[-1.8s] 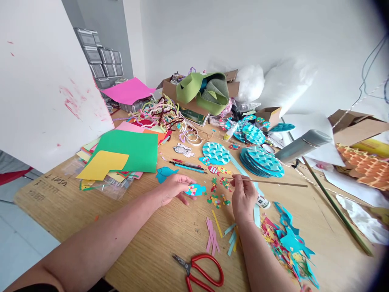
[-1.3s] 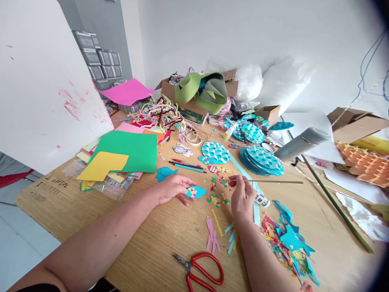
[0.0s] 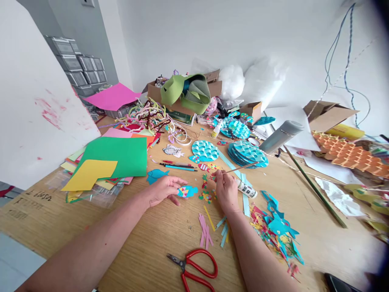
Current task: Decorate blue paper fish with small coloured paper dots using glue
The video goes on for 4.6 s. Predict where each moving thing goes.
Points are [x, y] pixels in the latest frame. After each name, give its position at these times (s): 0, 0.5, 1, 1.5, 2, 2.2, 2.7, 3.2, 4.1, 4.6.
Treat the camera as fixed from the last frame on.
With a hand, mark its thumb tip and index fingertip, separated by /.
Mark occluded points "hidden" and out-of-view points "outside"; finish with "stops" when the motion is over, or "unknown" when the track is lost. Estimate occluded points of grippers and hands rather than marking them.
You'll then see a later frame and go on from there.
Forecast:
blue paper fish with coloured dots: [185, 192] [185, 192] [185, 191] [183, 185] stops
thin wooden stick: [235, 170] [230, 170] [233, 171] [240, 190] [223, 192] stops
left hand: [183, 195]/[189, 185] [184, 194]/[189, 185] [183, 194]/[189, 184] [180, 189]/[186, 179] stops
right hand: [219, 171]/[213, 179] [213, 172]/[210, 180] [215, 172]/[209, 177] [209, 184]/[200, 185] [198, 188]/[192, 190] stops

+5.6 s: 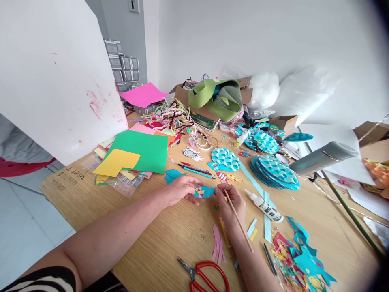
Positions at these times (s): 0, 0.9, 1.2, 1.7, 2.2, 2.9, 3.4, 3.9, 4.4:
thin wooden stick: [237, 217] [278, 210] [286, 193] [272, 187] [282, 190] [282, 186] [257, 188] [271, 188] [266, 185]
left hand: [196, 195]/[204, 186] [204, 193]/[203, 185] stops
right hand: [216, 188]/[218, 187] [255, 184]/[246, 181] [262, 184]/[249, 187] [250, 183]/[238, 189] [259, 184]/[245, 189] [260, 183]/[248, 189] [248, 184]/[239, 187] [251, 184]/[242, 191] [245, 183]/[238, 191]

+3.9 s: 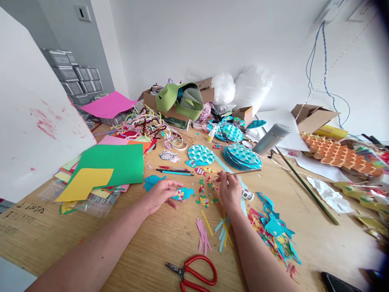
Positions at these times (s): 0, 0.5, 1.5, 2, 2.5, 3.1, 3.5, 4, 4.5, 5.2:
thin wooden stick: [237, 173] [233, 171] [235, 170] [235, 170] [235, 170] [234, 169] [242, 175] [221, 189] [215, 192] [212, 193]
right hand: [222, 173]/[217, 181] [217, 173]/[214, 181] [219, 173]/[215, 180] [221, 173]/[217, 180] [221, 173]/[218, 182] [220, 173]/[216, 182] [218, 175]/[211, 180] [194, 189]/[189, 191] [192, 190]/[188, 193] [191, 191]/[186, 194]

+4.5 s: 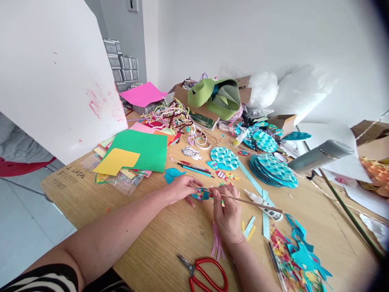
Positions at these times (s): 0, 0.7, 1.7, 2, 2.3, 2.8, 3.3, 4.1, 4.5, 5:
thin wooden stick: [242, 200] [238, 201] [240, 202] [240, 202] [242, 203] [242, 203] [276, 201] [276, 186] stops
left hand: [205, 193]/[203, 188] [204, 193]/[203, 188] [203, 194]/[203, 188] [203, 193]/[204, 188] [202, 194]/[204, 188] [202, 194]/[204, 188] [203, 193]/[204, 189] [202, 192]/[204, 187] [203, 182]/[203, 185] [200, 185]/[201, 183]
right hand: [215, 192]/[209, 194] [214, 193]/[208, 194] [215, 193]/[209, 193] [215, 193]/[209, 193] [216, 192]/[210, 193] [216, 193]/[209, 193] [239, 189]/[228, 189] [255, 183]/[244, 190] stops

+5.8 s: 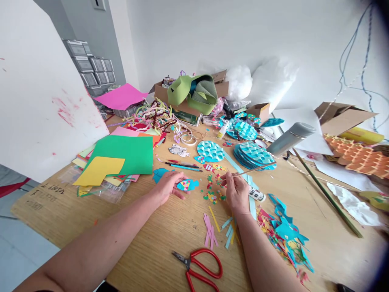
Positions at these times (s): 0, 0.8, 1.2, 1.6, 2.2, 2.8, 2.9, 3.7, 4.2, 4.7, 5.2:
blue paper fish with coloured dots: [186, 185] [186, 185] [186, 185] [189, 184] [200, 171] stops
thin wooden stick: [249, 171] [249, 170] [251, 171] [264, 174] [258, 175] [256, 178] [260, 179] [253, 176] [246, 175] stops
left hand: [185, 173]/[189, 180] [187, 173]/[189, 180] [188, 173]/[189, 179] [191, 172]/[191, 179] [200, 162]/[201, 168] [199, 163]/[201, 169] [200, 164]/[202, 170] [198, 163]/[201, 168] [198, 165]/[201, 169] stops
right hand: [228, 173]/[222, 181] [232, 172]/[226, 181] [231, 173]/[224, 182] [241, 171]/[232, 177] [237, 172]/[230, 176] [232, 172]/[226, 173] [234, 172]/[228, 174] [228, 175]/[224, 183] [224, 176]/[220, 184] stops

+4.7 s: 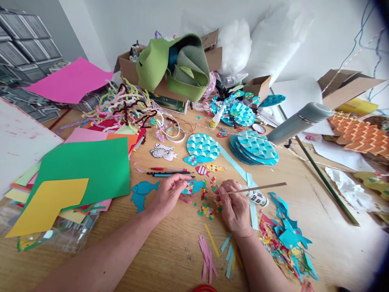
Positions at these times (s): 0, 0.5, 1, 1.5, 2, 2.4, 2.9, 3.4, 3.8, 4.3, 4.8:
blue paper fish with coloured dots: [190, 187] [191, 188] [190, 188] [191, 188] [191, 189] [191, 188] [190, 188] [193, 190] [197, 192] stops
thin wooden stick: [249, 189] [250, 190] [245, 191] [246, 191] [244, 192] [241, 195] [237, 190] [270, 224] [266, 227] [258, 222] [255, 223]
left hand: [190, 181]/[192, 179] [188, 181]/[192, 179] [185, 178]/[191, 178] [186, 179]/[192, 178] [187, 179]/[192, 178] [188, 180]/[192, 179] [188, 180]/[192, 179] [191, 183]/[195, 182] [197, 192]/[200, 184] [197, 194]/[201, 185] [196, 196]/[200, 186]
right hand: [221, 190]/[216, 201] [221, 191]/[216, 199] [218, 191]/[214, 201] [219, 190]/[215, 200] [218, 192]/[213, 201] [215, 193]/[213, 201] [212, 192]/[211, 201] [222, 199]/[214, 199] [216, 200]/[210, 200] [214, 198]/[209, 199] [213, 199]/[208, 199]

